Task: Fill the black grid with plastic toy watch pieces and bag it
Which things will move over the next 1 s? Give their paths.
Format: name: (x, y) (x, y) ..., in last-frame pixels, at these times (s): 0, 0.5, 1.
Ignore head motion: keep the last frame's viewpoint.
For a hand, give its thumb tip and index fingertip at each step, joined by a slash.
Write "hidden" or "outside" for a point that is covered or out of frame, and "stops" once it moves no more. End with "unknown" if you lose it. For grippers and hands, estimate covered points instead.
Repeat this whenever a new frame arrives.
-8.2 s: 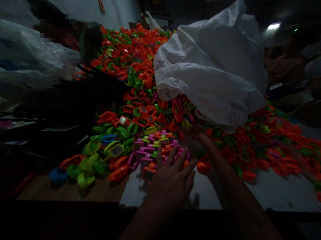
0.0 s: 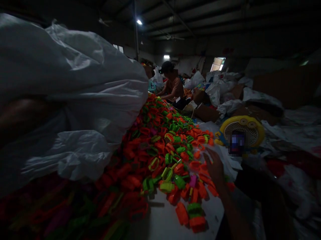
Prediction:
bunch of orange and green toy watches: (193, 173) (174, 168) (161, 167)
right hand: (205, 154)/(204, 149) (172, 160)/(181, 153) (166, 163)/(165, 149)

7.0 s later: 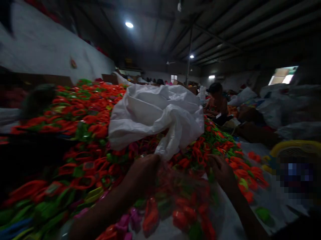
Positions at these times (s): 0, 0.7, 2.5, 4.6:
black grid filled with toy watches: (118, 225) (118, 225) outside outside
large white woven sack: (160, 117) (153, 118) stops
clear plastic bag: (186, 190) (109, 197) (109, 225) outside
left hand: (160, 165)/(160, 168) (125, 137)/(124, 148) outside/(72, 232) outside
right hand: (208, 159)/(206, 156) (110, 154)/(114, 148) (137, 212)/(134, 197) outside

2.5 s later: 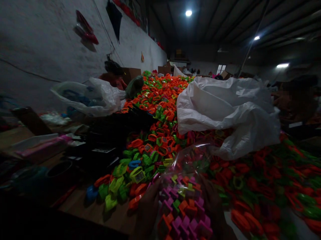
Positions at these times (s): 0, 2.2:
black grid filled with toy watches: (182, 210) outside
clear plastic bag: (185, 183) (186, 207)
left hand: (159, 187)/(163, 175) (154, 238)/(154, 220)
right hand: (204, 186)/(200, 173) (208, 236)/(206, 231)

